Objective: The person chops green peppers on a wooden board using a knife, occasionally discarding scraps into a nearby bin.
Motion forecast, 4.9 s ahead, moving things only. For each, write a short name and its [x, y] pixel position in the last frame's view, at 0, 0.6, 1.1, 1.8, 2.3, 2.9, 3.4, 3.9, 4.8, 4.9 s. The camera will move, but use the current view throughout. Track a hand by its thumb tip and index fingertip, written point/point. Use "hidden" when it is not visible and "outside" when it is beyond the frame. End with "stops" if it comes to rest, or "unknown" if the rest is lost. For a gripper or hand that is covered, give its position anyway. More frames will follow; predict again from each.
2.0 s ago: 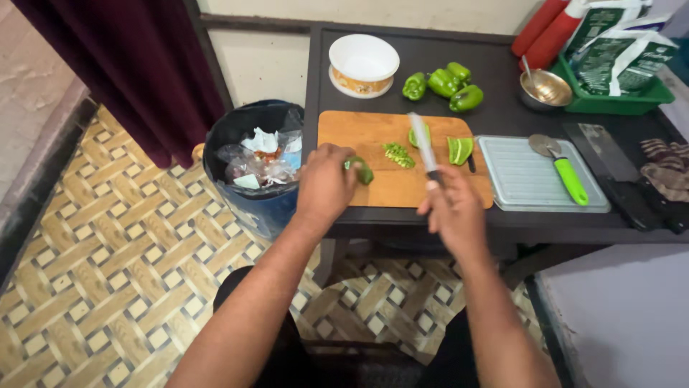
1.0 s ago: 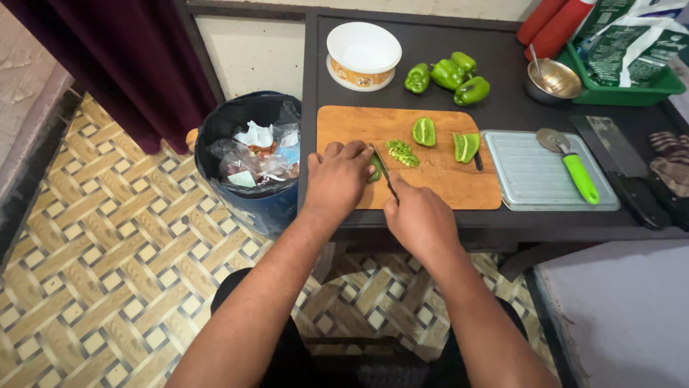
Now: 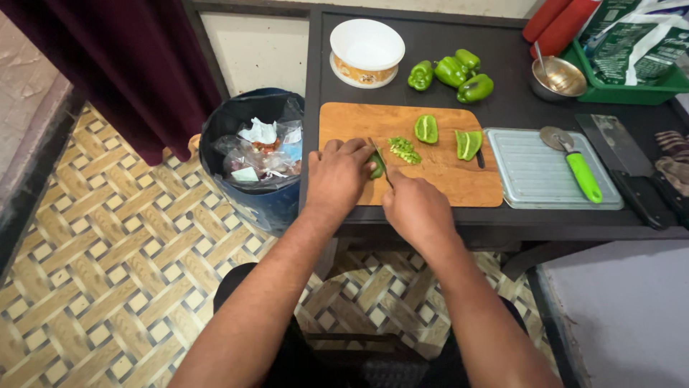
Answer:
small kitchen knife with dark handle: [385, 172] [394, 183] [387, 179] [388, 180] [401, 201] [387, 178] [401, 200] [385, 177] [398, 197] [399, 200]
right hand: [391, 193]/[392, 171] [399, 208]/[401, 181] [392, 202]/[393, 179] [392, 196]/[392, 173] [411, 230]/[409, 203] [392, 197]/[390, 171] [409, 227]/[408, 201] [391, 197]/[389, 172] [409, 231]/[407, 204] [410, 232]/[409, 205]

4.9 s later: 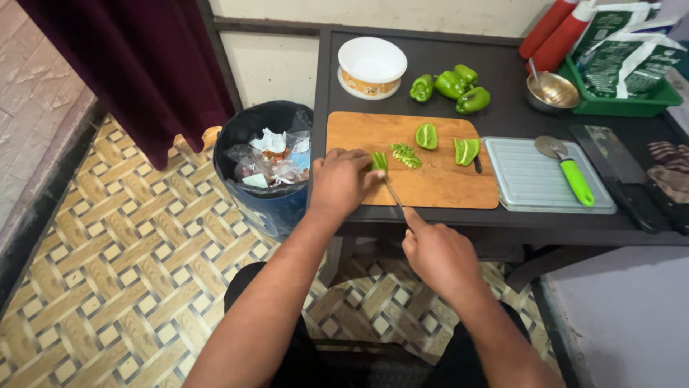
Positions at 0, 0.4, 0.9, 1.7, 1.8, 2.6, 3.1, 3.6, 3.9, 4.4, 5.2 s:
small kitchen knife with dark handle: [399, 204] [409, 218] [404, 218] [415, 202] [411, 199] [405, 195] [419, 203] [410, 199] [400, 190] [407, 201] [409, 201]
green pepper piece: [371, 165] [363, 157] [354, 146] stops
bunch of thin green pepper strips: [380, 162] [380, 162] [386, 174] [386, 175] [385, 176] [380, 175] stops
left hand: [377, 177]/[369, 165] [367, 168]/[364, 154] [380, 178]/[383, 172] [388, 180]/[388, 175] [388, 180]/[389, 174] [389, 180]/[386, 173] [389, 181]/[384, 175] [385, 178]/[386, 173] [385, 181]/[385, 174] stops
right hand: [409, 234]/[408, 209] [422, 248]/[420, 219] [422, 245]/[422, 218] [420, 223]/[423, 197] [416, 218]/[416, 194] [409, 217]/[413, 195] [430, 233]/[430, 205] [415, 222]/[416, 198] [405, 212]/[406, 188] [413, 226]/[417, 201] [416, 228]/[420, 196]

